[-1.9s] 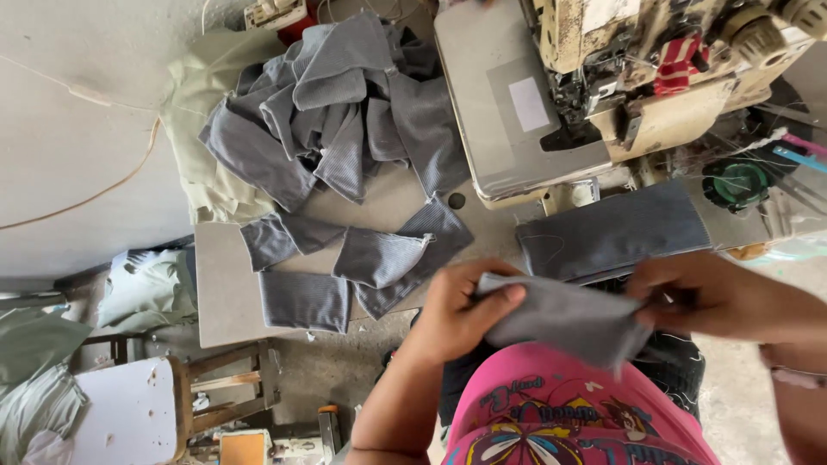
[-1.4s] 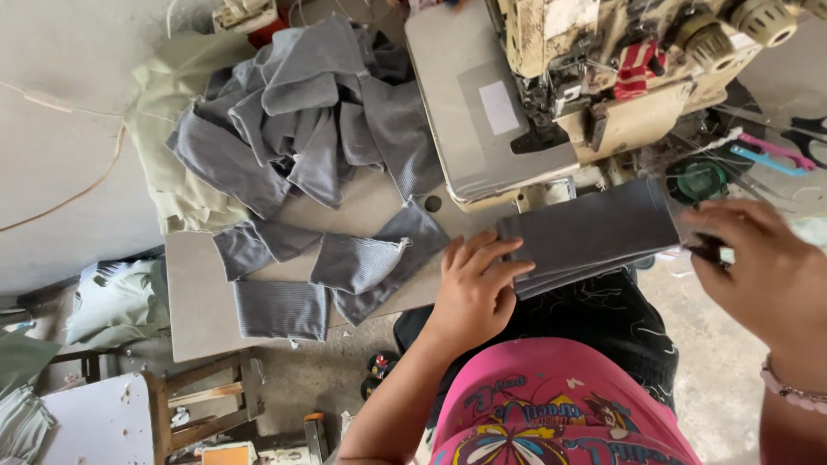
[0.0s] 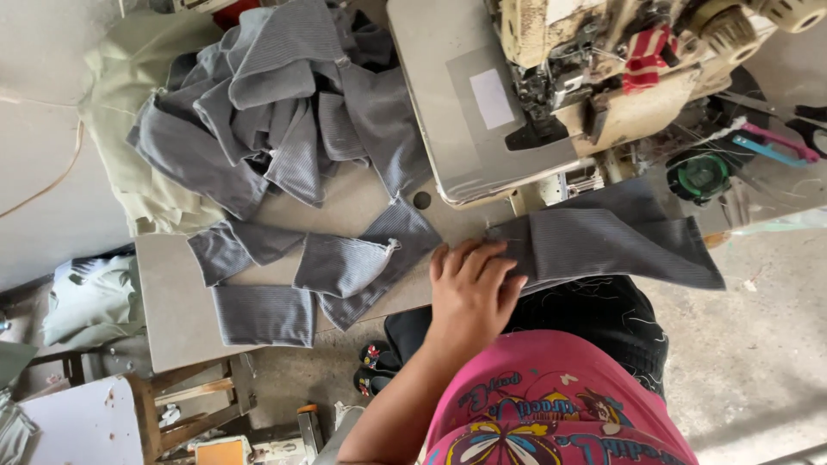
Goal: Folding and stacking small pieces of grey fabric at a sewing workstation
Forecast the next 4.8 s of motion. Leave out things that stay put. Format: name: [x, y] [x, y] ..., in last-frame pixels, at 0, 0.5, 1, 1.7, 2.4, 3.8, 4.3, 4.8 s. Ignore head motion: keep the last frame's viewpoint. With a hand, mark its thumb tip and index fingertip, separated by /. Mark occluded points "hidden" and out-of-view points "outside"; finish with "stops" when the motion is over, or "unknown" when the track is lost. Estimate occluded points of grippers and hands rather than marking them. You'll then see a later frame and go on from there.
grey ribbed fabric piece: [610, 248] [631, 240] [636, 234] [678, 242] [635, 228] [607, 228] [617, 232] [594, 233]
grey ribbed fabric piece: [342, 265] [342, 265] [342, 265] [342, 265] [342, 265] [342, 265] [342, 265] [383, 252]
small black thread snips: hidden hidden hidden [811, 270] outside hidden hidden hidden
left hand: [524, 276]/[514, 264] [606, 265]/[627, 236] [647, 260]/[631, 227] [686, 217]/[678, 221] [611, 192]/[605, 188] [619, 277]/[619, 214] [619, 282]/[619, 219] [406, 255]/[380, 230]

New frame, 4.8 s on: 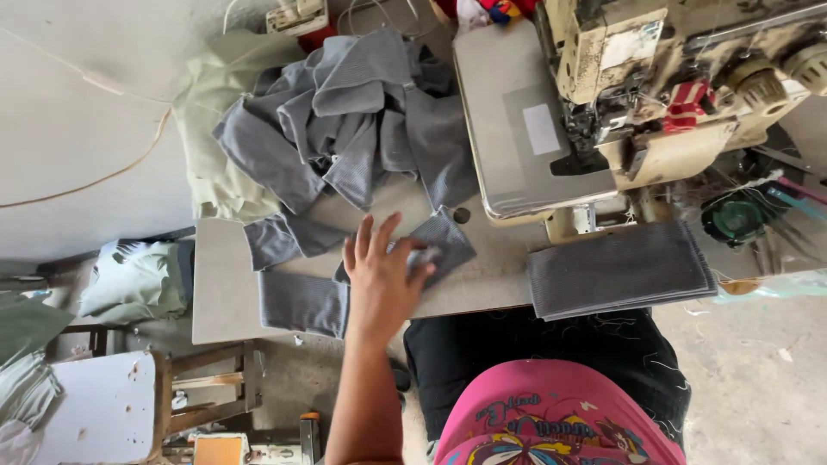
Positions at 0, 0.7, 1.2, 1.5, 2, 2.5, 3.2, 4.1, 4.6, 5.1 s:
grey ribbed fabric piece: [416, 262] [485, 305] [442, 354] [455, 335] [462, 332] [471, 320] [526, 298] [526, 298] [526, 313] [532, 308]
grey ribbed fabric piece: [291, 239] [356, 252] [376, 252] [387, 263] [392, 264] [407, 264] stops
grey ribbed fabric piece: [302, 304] [312, 312] [320, 313] stops
small black thread snips: hidden hidden hidden [483, 287] [463, 289] [501, 284] [585, 284] [565, 283] [556, 289] [596, 284]
left hand: [440, 266]/[419, 240] [384, 281]/[389, 251] [431, 284]/[390, 226] [457, 307]/[440, 234] [467, 311]/[442, 232] [449, 297]/[418, 213] [517, 279]/[520, 280] [517, 278]/[528, 274] [522, 279]/[528, 284] [528, 284]/[531, 292]
right hand: [729, 278]/[729, 244] [517, 340]/[511, 324] [484, 416]/[468, 373] [484, 298]/[493, 285] [481, 294]/[479, 288] [474, 297]/[474, 287] [545, 292]/[562, 260] [549, 287]/[564, 280] [550, 289]/[560, 285] [565, 289]/[565, 271]

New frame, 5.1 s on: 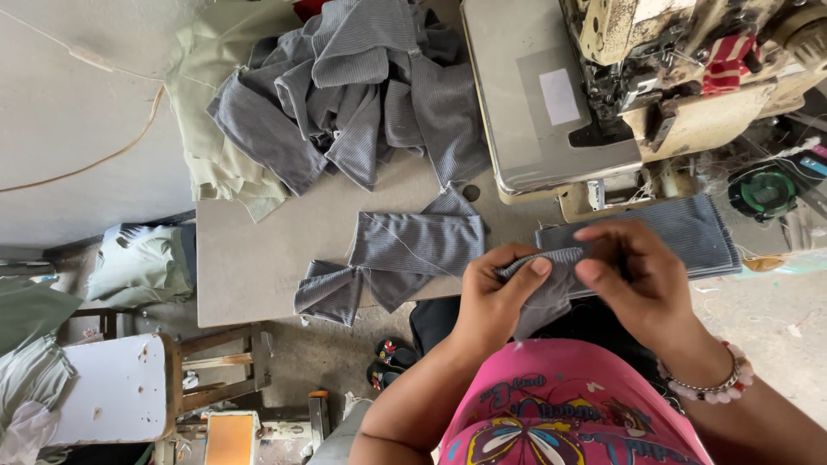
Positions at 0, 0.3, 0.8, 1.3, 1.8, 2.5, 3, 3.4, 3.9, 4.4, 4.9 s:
grey ribbed fabric piece: [548, 287] [548, 283] [546, 286] [555, 297] [557, 289] [578, 302] [561, 298] [561, 297] [560, 288] stops
small black thread snips: [618, 262] [596, 271] [583, 265] [607, 300] [609, 344] [625, 275] [592, 278] [587, 276] [599, 312] [581, 281] [581, 285]
left hand: [546, 262]/[548, 270] [539, 258]/[544, 265] [542, 260]/[545, 264] [560, 273]/[560, 283] [550, 257]/[544, 272] [557, 267]/[553, 282] [548, 258]/[543, 275] [549, 258]/[544, 275] [544, 246]/[526, 272] [547, 253]/[532, 280] [550, 256]/[532, 281]
right hand: [584, 267]/[584, 249] [574, 275]/[592, 259] [575, 271]/[584, 264] [580, 294]/[597, 285] [570, 332]/[583, 329] [588, 282]/[595, 261] [579, 281]/[593, 276] [580, 280]/[591, 273] [576, 309]/[588, 301] [573, 283]/[588, 283] [572, 288]/[585, 288]

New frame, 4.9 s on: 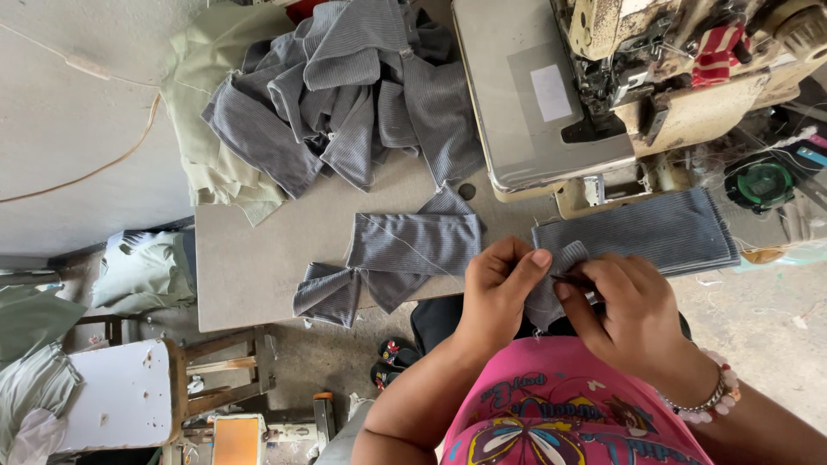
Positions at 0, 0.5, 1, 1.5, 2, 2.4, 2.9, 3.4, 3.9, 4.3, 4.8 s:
grey ribbed fabric piece: [550, 284] [564, 289] [562, 274] [586, 286] [574, 284] [567, 281] [564, 282] [566, 277] [579, 281] [580, 279] [571, 277]
small black thread snips: [576, 282] [593, 303] [624, 295] [631, 275] [638, 254] [592, 274] [588, 275] [589, 280] [614, 270] [632, 261] [620, 280]
left hand: [543, 253]/[527, 278] [561, 261]/[550, 280] [545, 240]/[536, 263] [553, 276]/[550, 285] [548, 260]/[551, 272] [547, 261]/[552, 270] [546, 261]/[548, 272] [549, 264]/[548, 277] [554, 264]/[552, 273] [556, 262]/[550, 277] [546, 258]/[543, 278]
right hand: [567, 284]/[580, 285] [573, 292]/[591, 297] [576, 299]/[596, 260] [600, 247]/[602, 237] [593, 263]/[615, 231] [582, 278]/[597, 272] [577, 279]/[595, 275] [577, 286]/[590, 280] [581, 319]/[592, 308] [594, 259]/[609, 256] [593, 285]/[613, 259]

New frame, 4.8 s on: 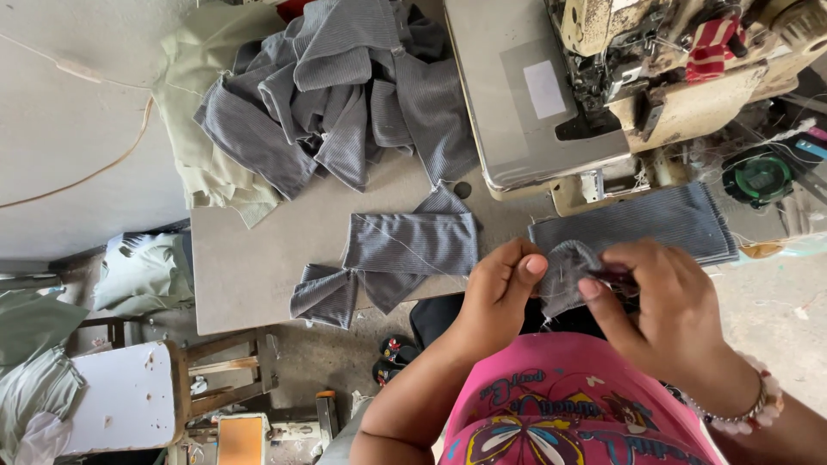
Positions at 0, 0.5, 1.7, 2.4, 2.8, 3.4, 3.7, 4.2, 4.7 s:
grey ribbed fabric piece: [566, 276] [564, 286] [568, 283] [568, 294] [569, 294] [566, 292] [577, 295] [536, 278] [549, 271]
small black thread snips: [615, 279] [583, 282] [601, 404] [617, 284] [632, 302] [639, 287] [663, 271] [602, 282] [611, 259]
left hand: [540, 259]/[539, 278] [542, 266]/[540, 274] [537, 248]/[533, 265] [545, 261]/[539, 280] [553, 263]/[547, 282] [547, 261]/[539, 281] [560, 273]/[549, 294] [477, 269]/[492, 277] [476, 269]/[467, 256]
right hand: [588, 285]/[609, 258] [573, 286]/[591, 284] [567, 372]/[590, 359] [584, 289]/[584, 303] [596, 296]/[588, 303] [599, 297]/[595, 314] [614, 275]/[608, 284] [569, 303]/[548, 256] [567, 272]/[557, 255]

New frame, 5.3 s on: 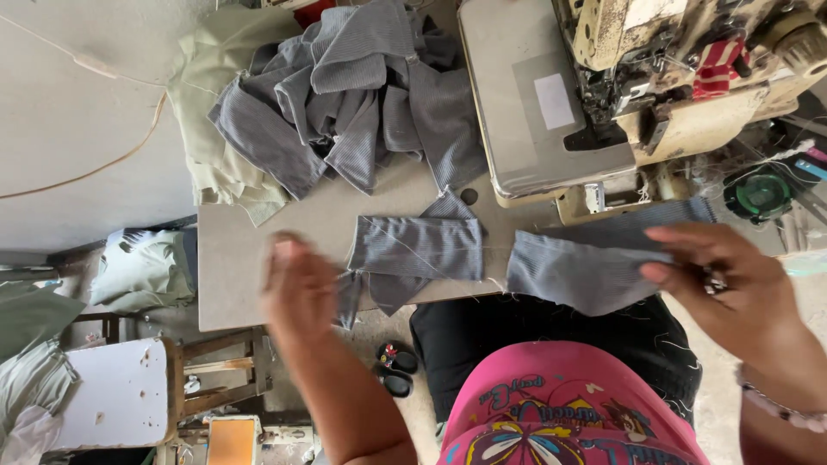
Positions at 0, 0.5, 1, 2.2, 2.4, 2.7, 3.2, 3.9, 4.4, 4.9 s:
grey ribbed fabric piece: [581, 271] [542, 283] [590, 314] [563, 287] [565, 281] [570, 282] [586, 299] [566, 293] [564, 290] [570, 287]
small black thread snips: [712, 278] [610, 351] [657, 292] [598, 282] [592, 282] [590, 286] [659, 278] [612, 280] [609, 279] [621, 303]
left hand: [289, 245]/[303, 251] [406, 314]/[376, 255] [574, 288]/[571, 295] [556, 265]/[557, 276] [558, 267]/[557, 277] [564, 272]/[557, 285] [576, 277]/[570, 290] [557, 264]/[565, 274] [568, 269]/[569, 271] [561, 263]/[559, 277]
right hand: [651, 277]/[658, 242] [574, 357]/[562, 333] [607, 296]/[606, 271] [587, 288]/[600, 270] [583, 289]/[596, 273] [590, 294]/[591, 280] [609, 284]/[614, 278] [603, 283]/[615, 274] [602, 283]/[613, 275] [597, 300]/[610, 289]

